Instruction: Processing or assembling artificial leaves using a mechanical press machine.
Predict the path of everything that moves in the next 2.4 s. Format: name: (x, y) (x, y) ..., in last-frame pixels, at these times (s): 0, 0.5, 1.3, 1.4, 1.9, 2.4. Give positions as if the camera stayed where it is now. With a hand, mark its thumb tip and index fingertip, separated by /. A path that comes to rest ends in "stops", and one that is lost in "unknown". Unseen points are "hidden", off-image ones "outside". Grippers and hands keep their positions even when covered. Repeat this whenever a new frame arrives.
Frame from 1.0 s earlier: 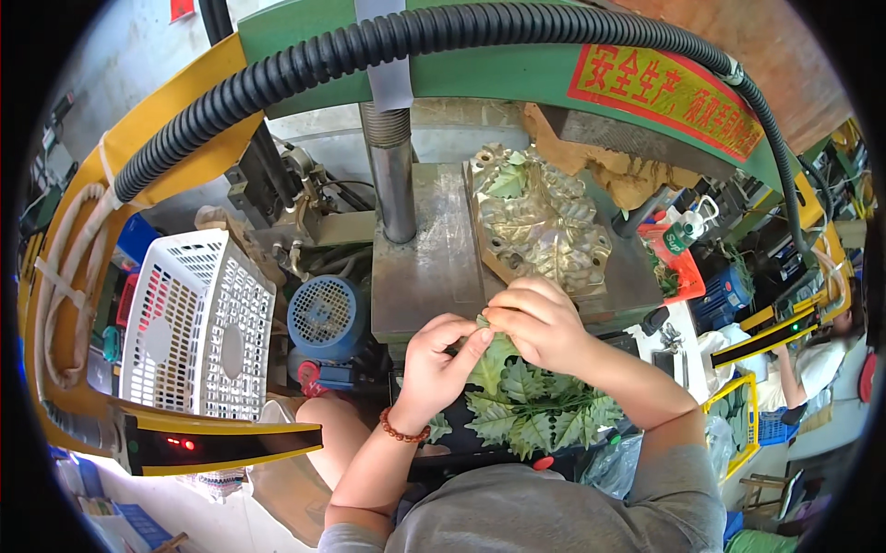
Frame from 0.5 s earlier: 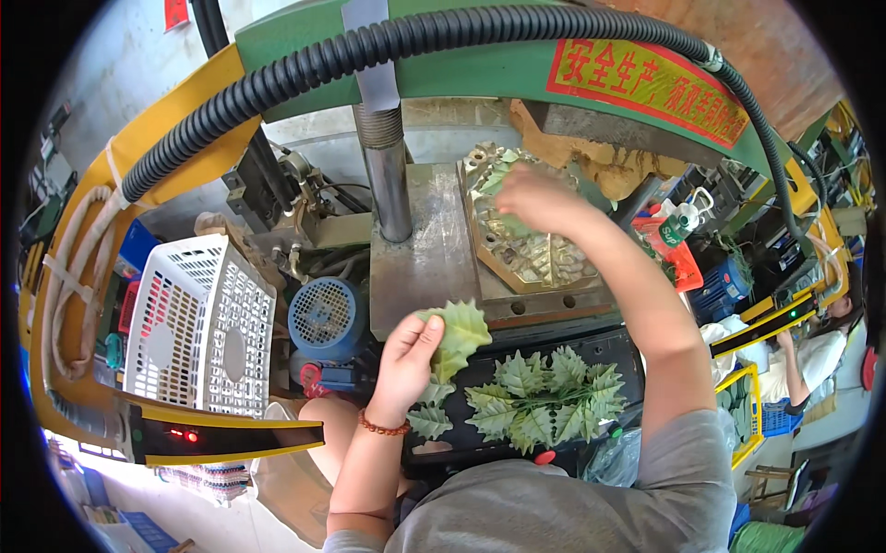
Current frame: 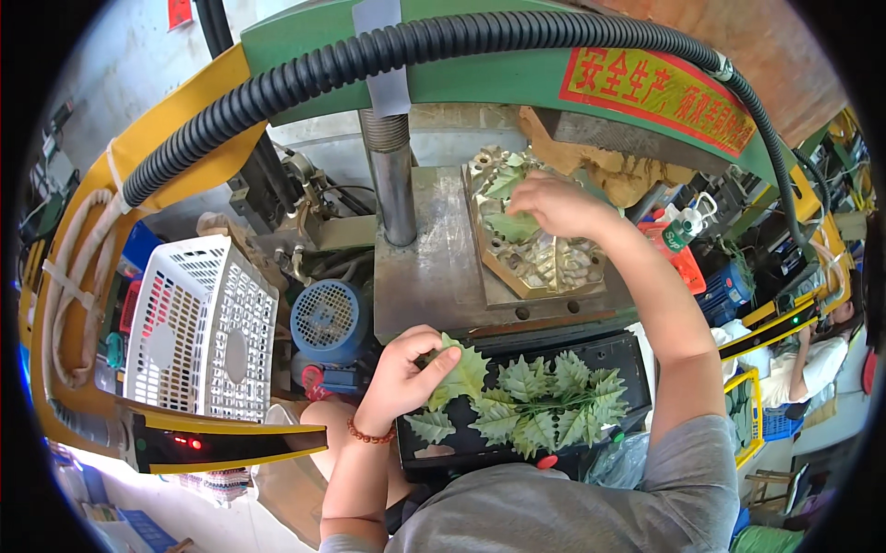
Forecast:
stack of green artificial leaves: (458, 372) (486, 376) (501, 349) (505, 357) (526, 400) (520, 410)
left hand: (454, 353)/(446, 362) (483, 348)/(478, 348) (511, 331)/(495, 336) (520, 351)/(501, 355) (522, 370)/(509, 377) (519, 383)/(496, 390)
right hand: (533, 219)/(519, 221) (497, 338)/(502, 324) (515, 334)/(523, 327) (522, 350)/(527, 344) (535, 364)/(536, 358) (538, 363)/(536, 364)

